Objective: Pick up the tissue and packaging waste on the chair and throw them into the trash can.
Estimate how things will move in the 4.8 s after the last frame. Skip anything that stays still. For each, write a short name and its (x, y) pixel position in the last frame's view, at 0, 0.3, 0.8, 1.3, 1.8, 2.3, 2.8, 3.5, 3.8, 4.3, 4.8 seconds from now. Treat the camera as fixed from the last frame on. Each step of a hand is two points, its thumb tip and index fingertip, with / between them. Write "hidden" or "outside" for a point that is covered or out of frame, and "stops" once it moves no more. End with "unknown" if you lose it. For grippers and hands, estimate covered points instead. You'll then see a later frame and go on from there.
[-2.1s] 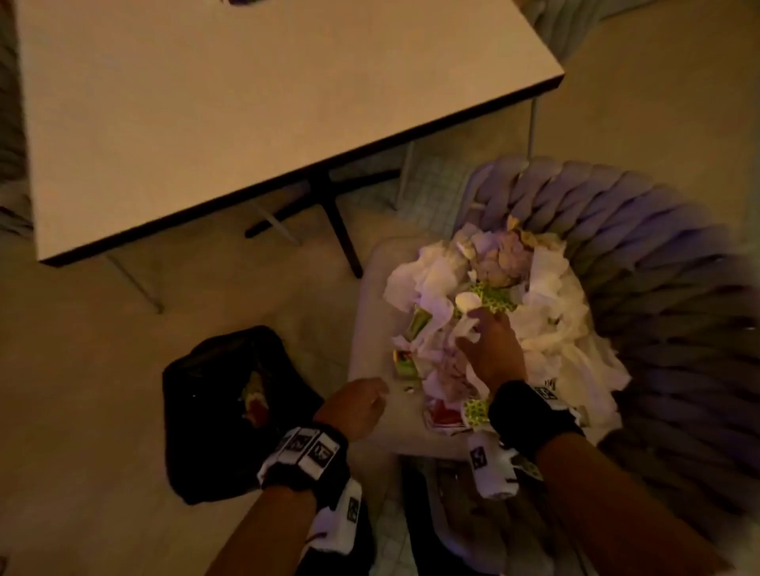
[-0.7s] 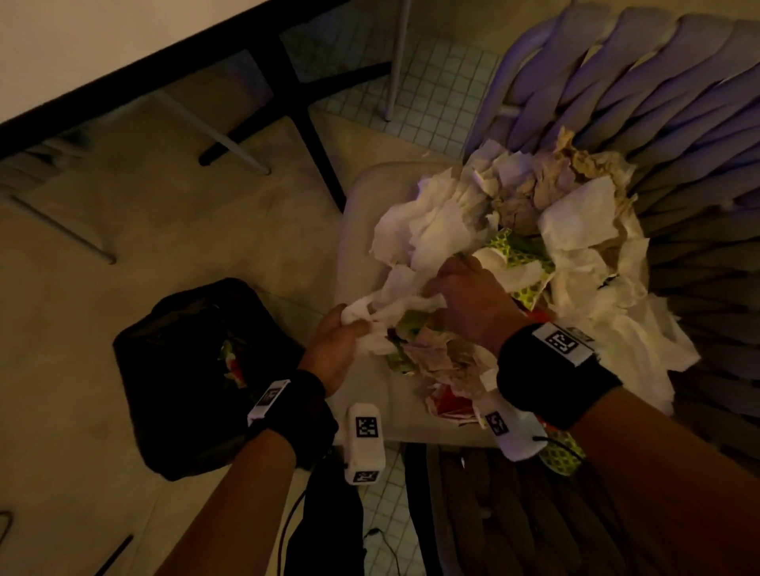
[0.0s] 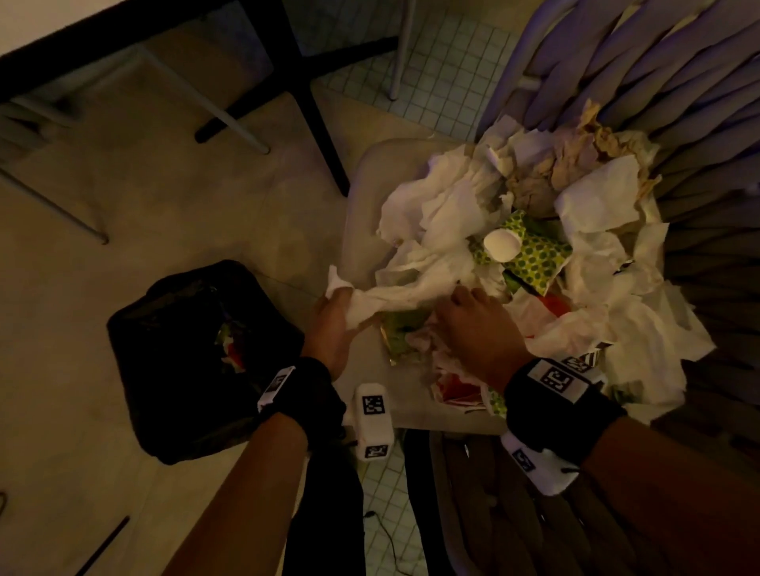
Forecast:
long white tissue: (386, 295) (372, 292) (361, 297) (185, 406) (195, 410) (223, 350) stops
crumpled brown napkin: (430, 341) (446, 321) (470, 278) (215, 369) (228, 375) (238, 344) (238, 344) hidden hidden hidden hidden
green and red snack wrapper: (400, 344) (400, 344) (400, 344) (400, 344) (400, 344) (400, 344) (400, 344) (400, 344) (402, 336) (407, 328) (418, 275)
green packet with white tissue: (406, 321) (406, 321) (406, 321) (406, 321) (406, 321) (406, 321) (406, 321) (417, 324) (431, 313) (403, 280) (467, 276)
left hand: (351, 288)/(349, 275) (335, 286)/(341, 271) (328, 300)/(330, 287) (158, 411)/(174, 394) (146, 415)/(147, 415) (186, 392)/(150, 376) (277, 350)/(280, 335) (409, 347)/(394, 322) (389, 342)/(386, 316) (410, 361)/(387, 311) (393, 331)/(390, 322)
right hand: (440, 331)/(449, 322) (467, 298)/(457, 295) (481, 243)/(460, 255) (184, 347)/(187, 352) (186, 384)/(188, 384) (203, 380)/(208, 356) (300, 345)/(296, 337) (428, 315)/(424, 305) (444, 314)/(436, 307) (413, 290)/(400, 252) (456, 281)/(463, 261)

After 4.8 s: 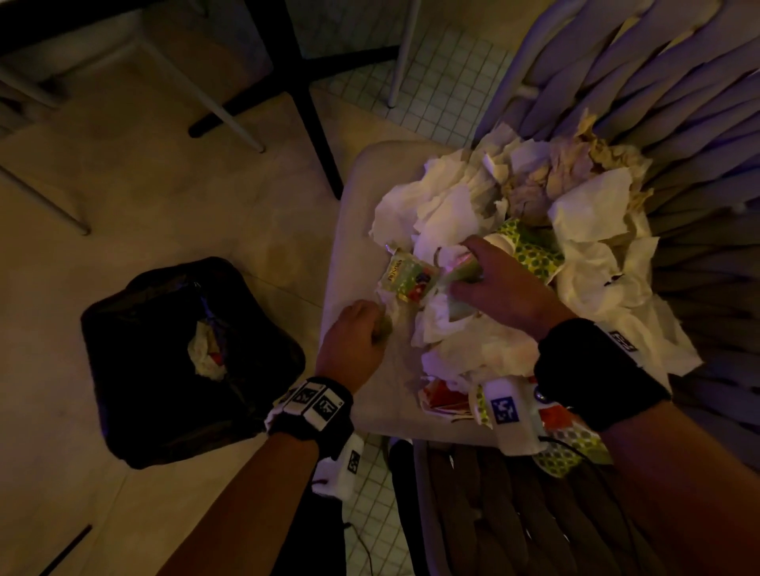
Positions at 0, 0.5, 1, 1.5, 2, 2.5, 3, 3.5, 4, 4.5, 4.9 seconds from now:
green and red snack wrapper: (407, 278) (417, 284) (378, 284) (223, 347) (161, 386) (196, 358) stops
green packet with white tissue: (457, 283) (483, 307) (481, 311) (289, 343) (213, 372) stops
green patterned paper cup: (534, 255) (534, 255) (534, 255) (534, 255) (534, 255) (534, 255) (534, 255) (478, 243) (400, 279) (358, 308) (289, 341)
green patterned paper cup: hidden hidden hidden hidden hidden hidden hidden hidden (498, 257) (523, 252) (429, 256)
left hand: (380, 336)/(377, 326) (406, 317)/(406, 262) (377, 293)/(391, 284) (216, 355)/(215, 351) (143, 395)/(140, 391) (173, 395)/(153, 366) (366, 329)/(371, 323) (458, 254)/(459, 264) (413, 284)/(423, 261) (355, 316)/(370, 276) (285, 345)/(289, 315)
right hand: (446, 286)/(453, 266) (469, 311)/(465, 304) (472, 312)/(468, 301) (250, 354)/(241, 347) (169, 380)/(179, 370) (186, 385)/(195, 372) (494, 258)/(513, 227) (496, 276)/(505, 249) (508, 278)/(524, 234) (522, 280)/(556, 243) (408, 290)/(423, 250)

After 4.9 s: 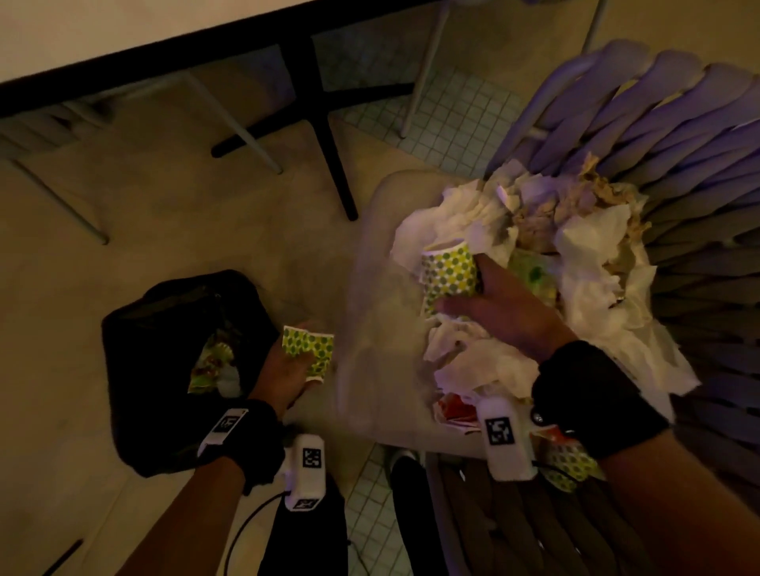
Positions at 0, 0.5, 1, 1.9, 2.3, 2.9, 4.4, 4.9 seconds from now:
green patterned paper cup: (308, 352) (155, 439) (208, 382) stops
green patterned paper cup: (448, 276) (250, 382) (217, 356) stops
large white tissue: (445, 220) (445, 220) (445, 220) (444, 251) (437, 265) (436, 313) (326, 332) (340, 332)
white tissue sheet: hidden hidden hidden (591, 253) (591, 253) (543, 262) (582, 243) (572, 250)
left hand: (311, 354)/(314, 326) (142, 442)/(133, 420) (160, 412)/(153, 390) (404, 264)/(404, 248) (416, 258)/(432, 259) (435, 338)/(435, 297) (336, 319)/(336, 316) (354, 320)/(353, 319)
right hand: (437, 304)/(450, 268) (199, 406)/(216, 352) (213, 394)/(237, 371) (446, 252)/(450, 248) (477, 308)/(473, 267) (552, 268)/(571, 276) (603, 193)/(601, 199) (603, 221)/(586, 210)

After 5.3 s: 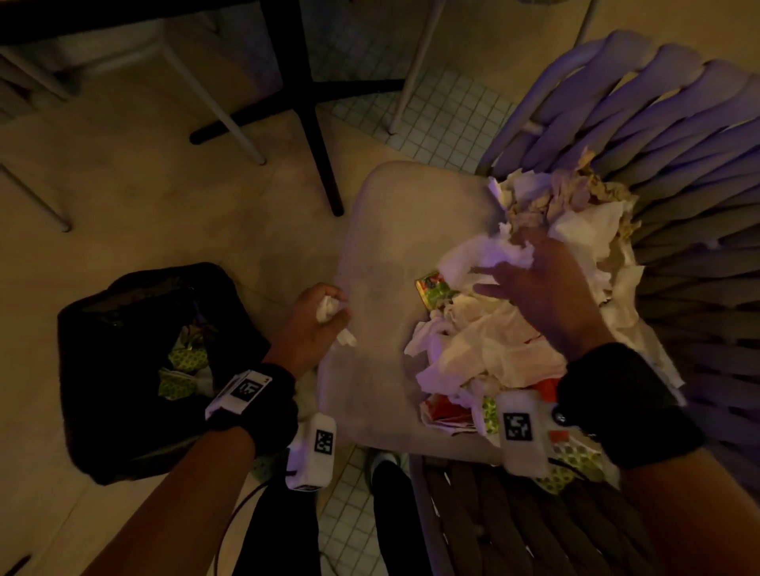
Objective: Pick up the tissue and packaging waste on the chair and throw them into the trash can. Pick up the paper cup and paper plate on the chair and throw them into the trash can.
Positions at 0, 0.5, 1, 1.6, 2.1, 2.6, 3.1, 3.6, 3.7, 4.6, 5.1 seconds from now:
large white tissue: (331, 316) (290, 317) (127, 401) (170, 389) (170, 389) (170, 389) (170, 389) (170, 389) (170, 389) (170, 389) hidden
white tissue sheet: (487, 255) (367, 297) (194, 383) (184, 363) stops
small green and orange wrapper: (435, 290) (435, 290) (435, 290) (435, 290) (443, 289) (435, 278) (443, 291) (452, 305) (449, 295) (455, 307) (320, 341)
red napkin: (549, 397) (549, 397) (549, 397) (549, 397) (549, 397) (549, 397) (549, 397) (549, 397) (549, 397) (509, 252) (340, 299)
thin white napkin: (499, 352) (499, 352) (499, 352) (499, 352) (499, 352) (499, 352) (504, 348) (543, 330) (586, 320) (584, 287) (391, 361)
left hand: (351, 309)/(348, 300) (283, 321)/(290, 319) (121, 391)/(92, 371) (232, 342)/(220, 313) (423, 300)/(446, 269) (450, 292)/(441, 281) (451, 303)/(466, 295) (487, 313)/(483, 305) (481, 293)/(472, 296) (493, 260)/(502, 253) (349, 264)/(355, 268)
right hand: (488, 265)/(488, 247) (346, 307)/(338, 305) (129, 404)/(170, 362) (305, 326)/(296, 312) (482, 296)/(483, 287) (513, 263)/(541, 270) (506, 317)/(514, 318) (562, 339)/(549, 317) (588, 318)/(587, 312) (573, 242)/(558, 224) (349, 288)/(334, 288)

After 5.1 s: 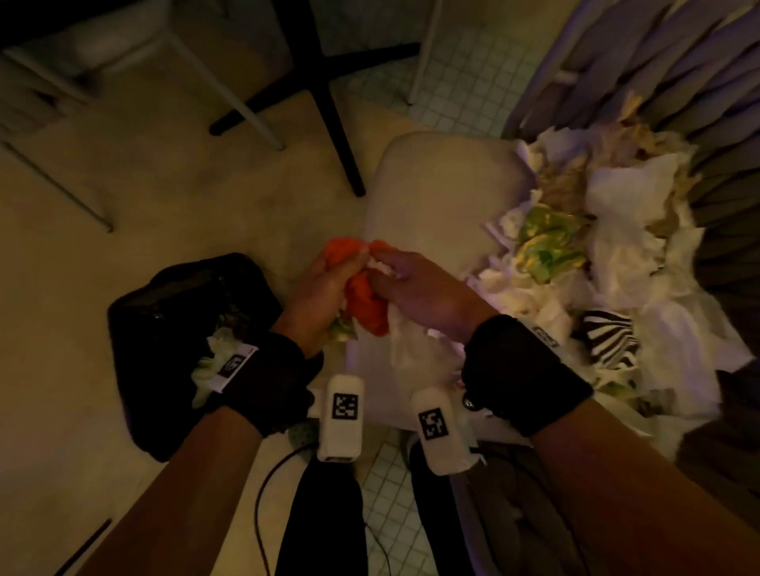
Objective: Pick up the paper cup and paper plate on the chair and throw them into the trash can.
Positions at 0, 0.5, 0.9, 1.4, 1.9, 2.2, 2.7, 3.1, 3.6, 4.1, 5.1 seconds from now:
small green and orange wrapper: (342, 327) (154, 421) (174, 406) (194, 400) (215, 393) (215, 393) (215, 393) hidden hidden hidden hidden
red napkin: (361, 283) (187, 375) (179, 367) (190, 353) stops
thin white napkin: (416, 344) (247, 371) (211, 380) (222, 374) (234, 367) stops
folded white tissue: (483, 323) (483, 323) (483, 323) (483, 323) (483, 323) (504, 312) (458, 309) (425, 305) (450, 305) (448, 318) (390, 297)
small white cup with tissue: hidden hidden hidden hidden hidden hidden (499, 286) (510, 268) (576, 267) (585, 281) (461, 255)
left hand: (366, 247)/(373, 250) (138, 368)/(150, 370) (163, 354)/(138, 370) (224, 342)/(222, 325) (488, 342)/(495, 290) (497, 316)/(512, 278) (457, 282)/(454, 277) (413, 272)/(422, 278) (439, 310)/(455, 290) (454, 303)/(447, 299) (400, 290)/(407, 289)
right hand: (367, 271)/(351, 272) (204, 346)/(219, 351) (188, 367)/(216, 343) (250, 353)/(251, 339) (528, 360)/(531, 318) (527, 357)/(555, 314) (520, 306)/(531, 268) (527, 267)/(543, 266) (601, 257)/(611, 264) (612, 272)/(627, 279) (468, 231)/(481, 244)

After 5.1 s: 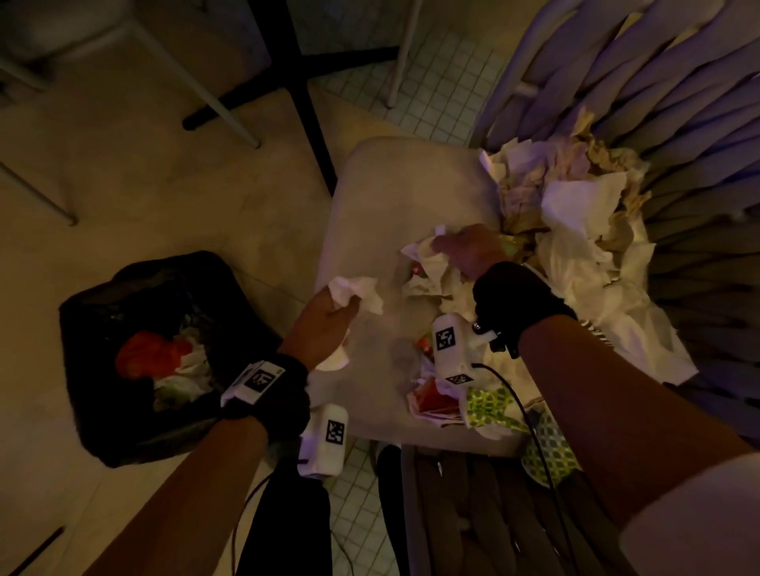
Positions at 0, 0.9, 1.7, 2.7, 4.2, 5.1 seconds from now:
folded white tissue: (350, 303) (89, 383) (130, 373) stops
small white cup with tissue: (427, 261) (174, 367) stops
crushed green patterned paper cup: (490, 407) (490, 407) (490, 407) (490, 407) (574, 317) (370, 317)
small white tissue scrap: hidden hidden hidden (467, 362) (411, 312) (265, 323)
left hand: (357, 297)/(364, 296) (58, 376)/(70, 365) (190, 362)/(189, 339) (500, 380)/(484, 362) (403, 290)/(424, 287) (248, 294)/(266, 297)
right hand: (429, 239)/(443, 251) (118, 362)/(124, 363) (210, 363)/(207, 356) (506, 353)/(504, 350) (570, 322)/(570, 286) (365, 321)/(340, 307)

